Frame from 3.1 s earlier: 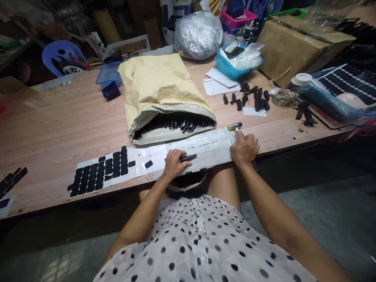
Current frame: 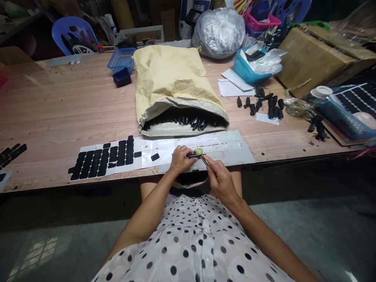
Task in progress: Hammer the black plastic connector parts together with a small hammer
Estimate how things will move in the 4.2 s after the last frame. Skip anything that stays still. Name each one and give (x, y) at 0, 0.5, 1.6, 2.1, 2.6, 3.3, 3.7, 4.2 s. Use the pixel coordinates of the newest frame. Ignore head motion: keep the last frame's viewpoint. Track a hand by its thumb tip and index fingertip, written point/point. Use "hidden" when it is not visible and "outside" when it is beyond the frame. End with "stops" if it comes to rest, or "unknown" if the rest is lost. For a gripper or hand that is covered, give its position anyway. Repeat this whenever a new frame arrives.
small hammer with yellow and black head: (201, 156) (203, 156) (255, 132) stops
black plastic connector: (194, 156) (194, 155) (190, 163) (193, 174) hidden hidden hidden hidden
black plastic connector: hidden hidden hidden hidden hidden (181, 121) (190, 148) (191, 158)
left hand: (195, 158)/(193, 156) (195, 158)/(194, 157) (187, 158)/(194, 171) (191, 171)/(196, 183) (186, 180)/(186, 178) (181, 119)/(178, 120) (187, 153)/(185, 148) (192, 162)/(192, 156)
right hand: (207, 167)/(200, 156) (211, 166)/(203, 157) (256, 141)/(254, 135) stops

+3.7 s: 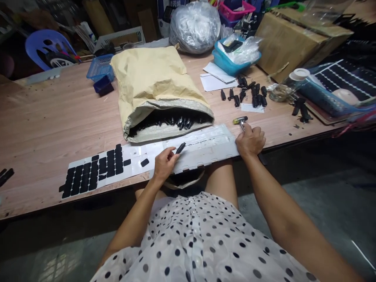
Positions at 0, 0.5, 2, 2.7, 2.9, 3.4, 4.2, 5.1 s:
small hammer with yellow and black head: (241, 123) (242, 124) (198, 153) (243, 124) (242, 124) (242, 124) (241, 125) (244, 122)
black plastic connector: (180, 149) (183, 158) (186, 156) (184, 153) (187, 160) hidden hidden hidden
black plastic connector: hidden hidden hidden hidden hidden hidden (173, 123) (186, 159)
left hand: (178, 155)/(176, 150) (185, 162)/(184, 157) (187, 158)/(188, 156) (180, 151)/(181, 160) (184, 162)/(187, 162) (182, 185)/(185, 178) (173, 129)/(173, 128) (184, 161)/(185, 158)
right hand: (243, 133)/(242, 126) (243, 133)/(242, 127) (204, 161)/(197, 153) (244, 132)/(244, 127) (244, 131)/(243, 126) stops

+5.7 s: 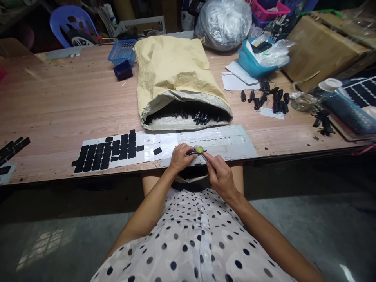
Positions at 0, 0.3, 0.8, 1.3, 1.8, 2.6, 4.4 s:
small hammer with yellow and black head: (201, 153) (204, 151) (197, 154) (217, 144) (257, 125) (256, 125) (255, 128)
left hand: (195, 155)/(195, 152) (194, 154)/(195, 152) (194, 154)/(195, 152) (194, 154)/(194, 152) (191, 149)/(191, 152) (190, 178)/(195, 174) unknown
right hand: (207, 163)/(199, 153) (209, 161)/(201, 152) (205, 161)/(197, 153) (221, 153)/(215, 142) (257, 132)/(257, 126) (255, 133)/(256, 127) (255, 134)/(256, 130)

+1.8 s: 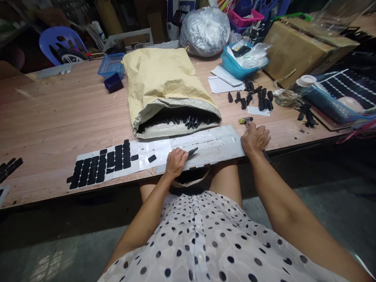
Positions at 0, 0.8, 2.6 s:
left hand: (186, 153)/(187, 156) (188, 182)/(193, 178) unknown

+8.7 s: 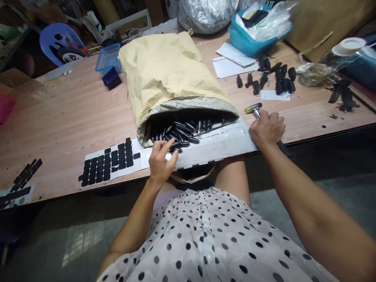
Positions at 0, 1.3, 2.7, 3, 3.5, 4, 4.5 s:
small hammer with yellow and black head: (256, 112) (224, 150) (258, 117) stops
black plastic connector: (175, 145) (194, 153) (193, 154) (200, 175) hidden hidden hidden
black plastic connector: hidden (165, 148) (165, 148) (165, 148) (165, 148) (165, 147) (189, 155)
left hand: (174, 151)/(174, 139) (194, 155)/(193, 152) (193, 156)/(194, 154) (196, 176)/(199, 172) (166, 121)/(147, 86) (164, 151)/(163, 151) (186, 158)/(186, 156)
right hand: (257, 120)/(259, 115) (227, 163)/(223, 152) (262, 126)/(259, 120) (258, 126)/(258, 119) stops

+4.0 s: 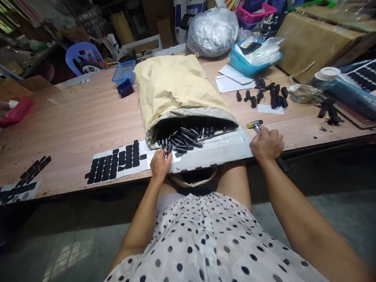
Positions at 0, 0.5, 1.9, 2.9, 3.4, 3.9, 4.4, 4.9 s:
small hammer with yellow and black head: (257, 128) (255, 127) (214, 149) (258, 126) (259, 126) (260, 128) (260, 127) (257, 127)
black plastic connector: (169, 150) (191, 159) (195, 157) hidden hidden hidden hidden hidden
left hand: (167, 154)/(167, 155) (188, 161)/(188, 160) (194, 159)/(196, 156) (214, 225)/(232, 218) unknown
right hand: (255, 136)/(257, 128) (256, 135)/(256, 129) (220, 158)/(213, 149) (258, 135)/(259, 128) stops

